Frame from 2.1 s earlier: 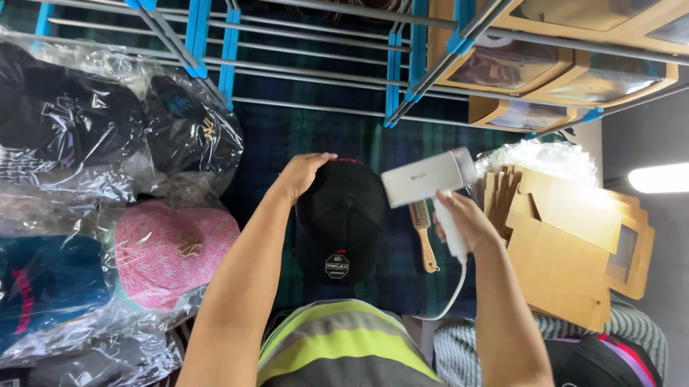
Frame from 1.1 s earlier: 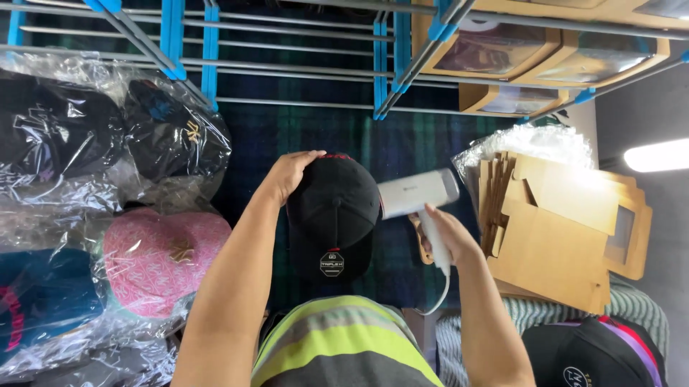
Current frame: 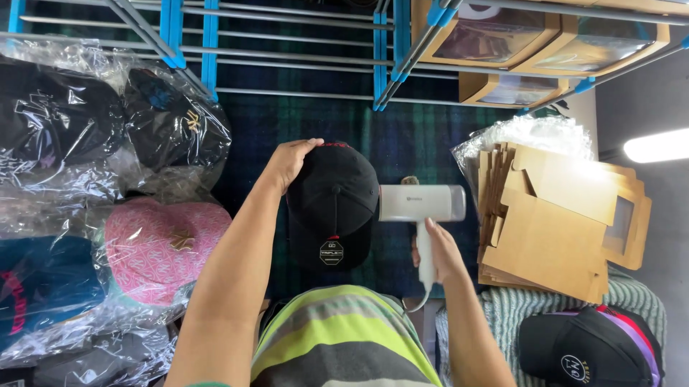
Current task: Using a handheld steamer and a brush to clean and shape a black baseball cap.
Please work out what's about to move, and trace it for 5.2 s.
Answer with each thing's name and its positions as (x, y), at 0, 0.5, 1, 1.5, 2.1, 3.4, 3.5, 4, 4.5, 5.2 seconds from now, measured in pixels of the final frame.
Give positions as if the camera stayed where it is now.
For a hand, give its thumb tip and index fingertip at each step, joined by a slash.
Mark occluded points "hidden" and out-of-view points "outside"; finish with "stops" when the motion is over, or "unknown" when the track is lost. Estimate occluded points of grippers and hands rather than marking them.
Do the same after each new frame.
white handheld steamer: (422, 207) (374, 152) (369, 153) (385, 159) (413, 164) (388, 232) (397, 250) (407, 171) (397, 141) (386, 159)
left hand: (316, 138)/(322, 140) (323, 141)/(322, 141) (324, 144)/(324, 142) (322, 143)/(321, 141) (324, 142)/(320, 145) (297, 235)/(297, 230) (298, 235)/(299, 229) (299, 235)/(300, 230) (299, 236)/(300, 231) (323, 142)/(329, 142)
right hand: (426, 219)/(418, 230) (371, 189)/(393, 172) (366, 187)/(390, 172) (376, 199)/(399, 185) (423, 172)/(417, 189) (379, 258)/(392, 259) (388, 275)/(399, 273) (397, 197)/(410, 193) (386, 165)/(405, 171) (389, 197)/(408, 176)

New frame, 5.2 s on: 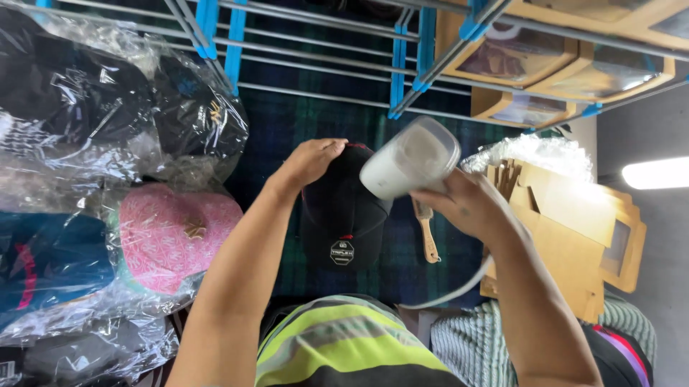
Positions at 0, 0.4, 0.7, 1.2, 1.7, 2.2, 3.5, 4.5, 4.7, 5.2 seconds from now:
white handheld steamer: (409, 160) (380, 145) (399, 159) (390, 145) (427, 171) (421, 161) (380, 260) (289, 246) (333, 261) (411, 252)
left hand: (343, 142)/(347, 143) (341, 141)/(342, 144) (347, 139)/(347, 145) (342, 139)/(346, 141) (344, 140)/(347, 142) (348, 138)/(348, 141) (302, 235)/(308, 227) (269, 240)/(304, 242) (276, 239)/(304, 245) (304, 242)/(305, 241)
right hand: (410, 197)/(429, 178) (388, 178)/(405, 160) (413, 191)/(424, 165) (399, 175)/(419, 164) (423, 196)/(436, 208) (432, 165)/(425, 182) (375, 286)/(398, 278) (305, 273)/(320, 237) (347, 289)/(356, 255) (409, 277)/(431, 259)

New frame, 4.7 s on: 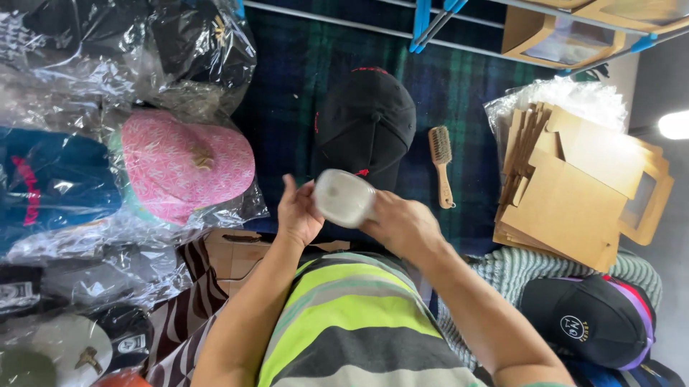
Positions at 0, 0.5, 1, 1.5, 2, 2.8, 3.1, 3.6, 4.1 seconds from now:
white handheld steamer: (344, 198) (427, 191) (330, 190) (320, 179) (421, 195) (409, 213) (427, 200) (425, 190) (431, 174)
left hand: (284, 177)/(313, 184) (313, 180)/(314, 179) (280, 174)/(312, 182) (275, 173)/(311, 177) (314, 181)/(317, 181) (317, 178)/(314, 174) (348, 110)/(346, 84) (360, 98)/(368, 88) (359, 92)/(367, 81)
right hand: (360, 225)/(369, 192) (423, 216)/(448, 198) (337, 220)/(358, 194) (333, 215)/(352, 184) (414, 219)/(438, 202) (409, 248)/(416, 229) (411, 218)/(429, 206) (408, 216)/(428, 226) (417, 195)/(434, 190)

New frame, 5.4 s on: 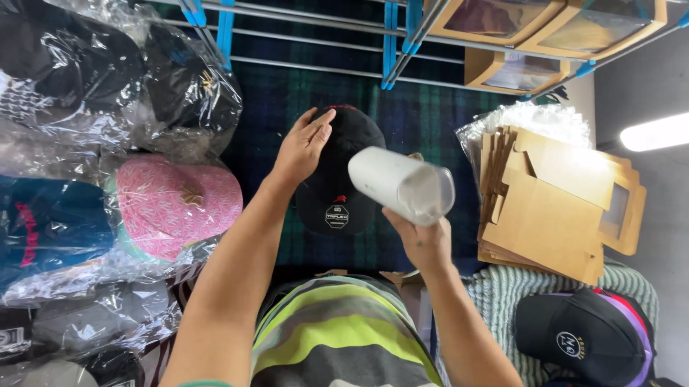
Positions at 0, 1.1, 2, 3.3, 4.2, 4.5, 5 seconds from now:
white handheld steamer: (401, 186) (316, 157) (265, 99) (398, 69) (435, 117) (432, 110) (399, 90)
wooden brush: (416, 157) (416, 157) (359, 79) (416, 90) (454, 176) (463, 160) (427, 126)
left hand: (329, 125)/(334, 110) (341, 192)/(338, 179) (265, 127)/(245, 131) (376, 71)/(372, 71) (422, 92)/(416, 95) (414, 94)/(410, 92) (367, 102)/(353, 89)
right hand: (386, 201)/(402, 206) (345, 223)/(356, 193) (377, 140)/(376, 114) (410, 172)/(413, 155) (435, 218)/(432, 214) (439, 216)/(440, 205) (403, 170)/(402, 162)

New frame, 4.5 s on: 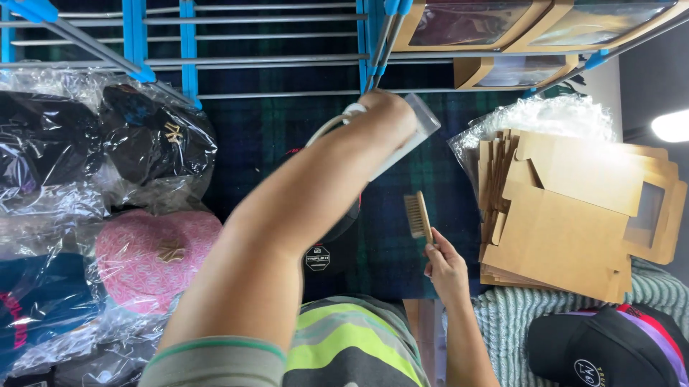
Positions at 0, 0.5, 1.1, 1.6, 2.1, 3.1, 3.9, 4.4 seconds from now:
white handheld steamer: (407, 134) (339, 152) (425, 199) (419, 144) (360, 170) (293, 94) (314, 148) (222, 148)
wooden brush: (421, 223) (377, 185) (415, 231) (398, 245) (384, 209) (352, 154) (385, 188) (297, 146)
left hand: (385, 120)/(382, 116) (301, 174)/(289, 155) (376, 210)/(376, 205) (391, 143)/(387, 137) (317, 185)/(316, 159) (268, 137)/(247, 124) (282, 176)/(273, 158) (214, 169)/(197, 165)
right hand: (427, 248)/(429, 234) (384, 201)/(384, 190) (416, 240)/(416, 230) (404, 271)/(406, 252) (388, 219)/(386, 210) (374, 168)/(369, 157) (402, 208)/(401, 197) (332, 157)/(332, 150)

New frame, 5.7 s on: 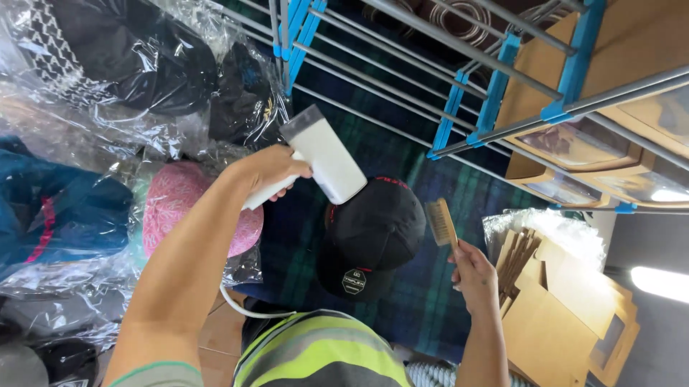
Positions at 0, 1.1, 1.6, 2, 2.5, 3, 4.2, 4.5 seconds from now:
white handheld steamer: (321, 157) (360, 136) (290, 183) (322, 203) (302, 190) (289, 203) (292, 188) (260, 237)
wooden brush: (445, 229) (428, 193) (378, 214) (395, 132) (441, 200) (394, 233) (430, 254) (342, 289)
left hand: (313, 171)/(301, 170) (349, 158)/(330, 148) (284, 202)/(272, 202) (317, 231)/(299, 228) (304, 222)/(284, 221) (288, 226)/(281, 226) (292, 210)/(281, 205) (272, 258)/(260, 260)
right hand: (458, 249)/(458, 243) (446, 213)/(447, 208) (403, 222)/(399, 211) (407, 153)/(410, 143) (454, 223)/(459, 213) (418, 253)/(413, 243) (438, 283)/(447, 265) (365, 306)/(361, 299)

